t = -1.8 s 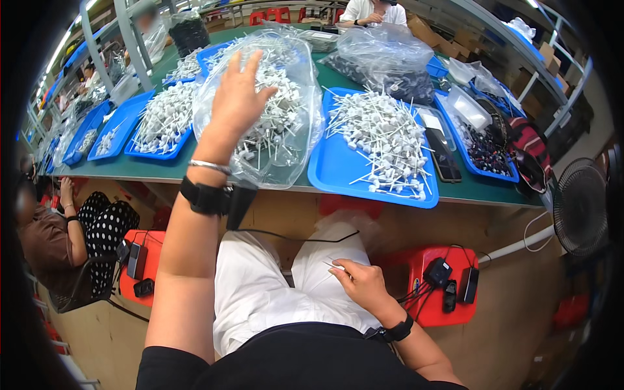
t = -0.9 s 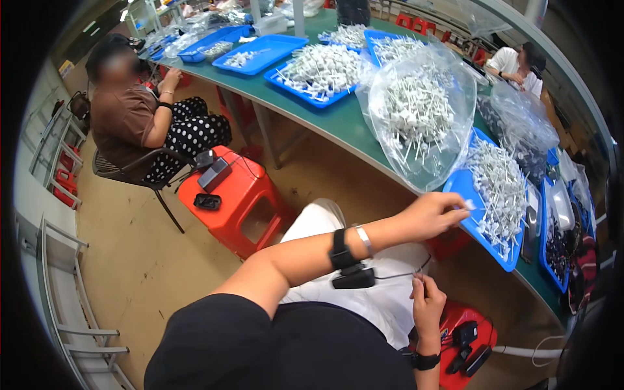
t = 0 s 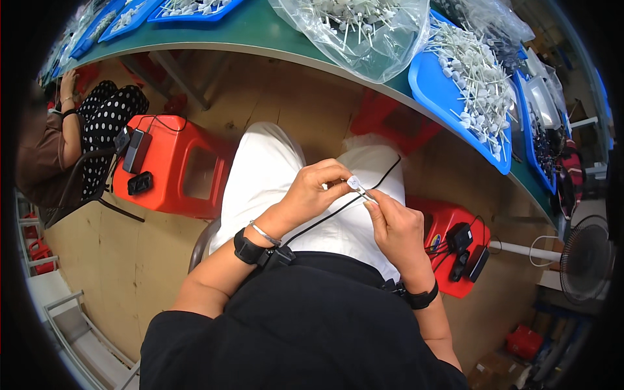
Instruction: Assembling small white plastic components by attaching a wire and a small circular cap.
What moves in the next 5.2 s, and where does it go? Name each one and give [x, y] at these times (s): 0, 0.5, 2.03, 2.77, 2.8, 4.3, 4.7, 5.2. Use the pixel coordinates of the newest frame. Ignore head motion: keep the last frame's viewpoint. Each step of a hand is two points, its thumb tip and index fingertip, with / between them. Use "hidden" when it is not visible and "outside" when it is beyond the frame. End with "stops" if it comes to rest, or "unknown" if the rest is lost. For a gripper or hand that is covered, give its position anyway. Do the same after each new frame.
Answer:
right hand: [369, 203]/[373, 194] [362, 206]/[364, 201] [364, 206]/[370, 200] [363, 206]/[370, 202] [363, 206]/[370, 203] [365, 206]/[355, 219] stops

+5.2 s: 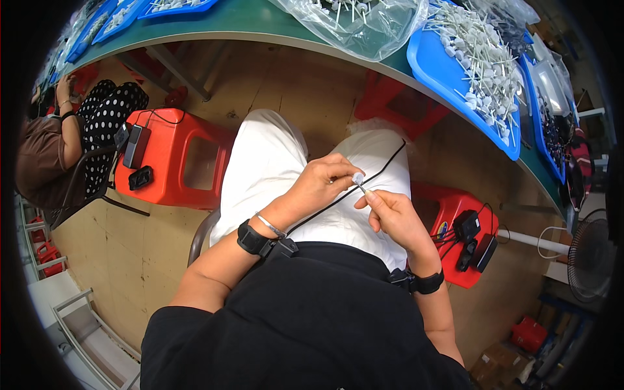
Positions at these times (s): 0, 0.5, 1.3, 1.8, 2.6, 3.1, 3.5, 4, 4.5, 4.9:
right hand: [367, 193]/[357, 210] [366, 194]/[358, 211] [365, 194]/[357, 212] [364, 196]/[360, 208] [365, 195]/[375, 203] [369, 191]/[364, 205] [367, 191]/[358, 209] stops

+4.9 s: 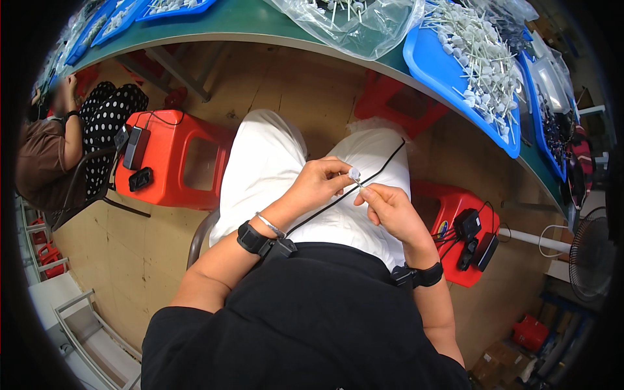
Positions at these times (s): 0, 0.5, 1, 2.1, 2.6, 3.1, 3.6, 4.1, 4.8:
right hand: [361, 190]/[356, 207] [359, 188]/[364, 190] [358, 190]/[370, 196] [360, 188]/[371, 191] [359, 188]/[372, 193] [362, 189]/[374, 185] [357, 190]/[369, 189] [354, 191]/[367, 194] [362, 187]/[372, 181]

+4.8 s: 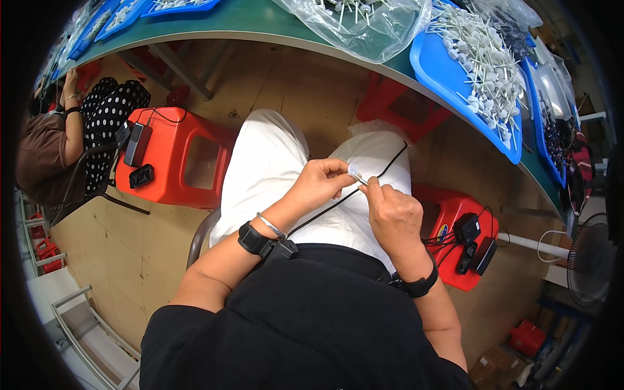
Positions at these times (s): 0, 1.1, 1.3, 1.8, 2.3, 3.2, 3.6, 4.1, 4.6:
right hand: [364, 190]/[374, 183] [362, 191]/[373, 193] [363, 193]/[372, 188] [363, 192]/[373, 182] [363, 192]/[371, 182] [362, 193]/[370, 200] [367, 188]/[362, 206] [369, 190]/[361, 213] [367, 191]/[361, 212]

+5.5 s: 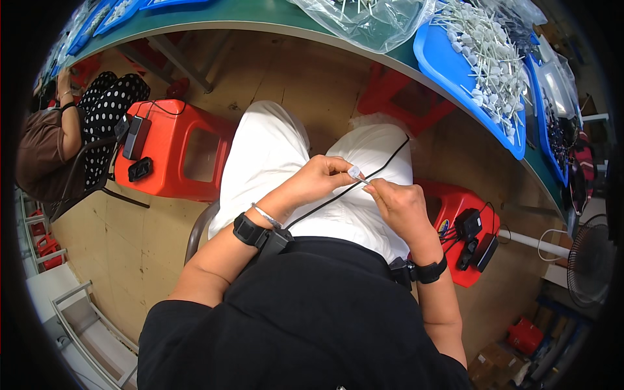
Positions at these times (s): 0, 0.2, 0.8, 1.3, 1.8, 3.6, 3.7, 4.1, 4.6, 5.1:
small white plastic component with wire: [354, 172] [353, 167] [353, 168] [354, 167] [355, 169] [353, 156] [352, 156] [357, 159] [365, 164] [356, 152]
metal tweezers: [366, 181] [366, 180] [365, 178] [368, 178] [368, 178] [371, 171] [372, 171] [376, 171] [379, 175] [387, 167]
left hand: [358, 178]/[362, 178] [355, 174]/[357, 173] [355, 175]/[354, 179] [357, 174]/[353, 182] [358, 179]/[354, 186] [362, 167]/[369, 171] [361, 168]/[368, 170] [356, 163]/[362, 146] [358, 168]/[367, 154] [355, 161]/[360, 156]
right hand: [367, 189]/[375, 190] [366, 192]/[382, 196] [366, 186]/[378, 187] [368, 185]/[378, 180] [372, 184]/[384, 181] [354, 179]/[349, 179] [354, 179]/[349, 179] [359, 171]/[354, 174] [367, 172]/[366, 170] [375, 168]/[381, 153]

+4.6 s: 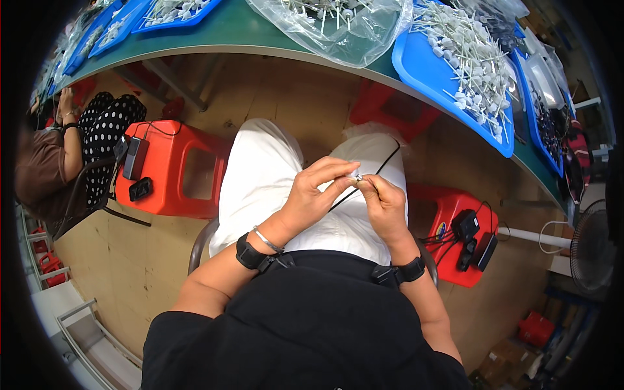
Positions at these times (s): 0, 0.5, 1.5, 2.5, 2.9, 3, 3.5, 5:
small white plastic component with wire: [356, 175] [346, 164] [348, 166] [346, 165] [346, 167] stops
metal tweezers: [371, 185] [378, 177] [362, 177] [363, 177] [357, 180] stops
right hand: [358, 183]/[357, 181] [366, 179]/[371, 164] [363, 187]/[368, 159] [369, 187]/[373, 165] [360, 191]/[365, 170] stops

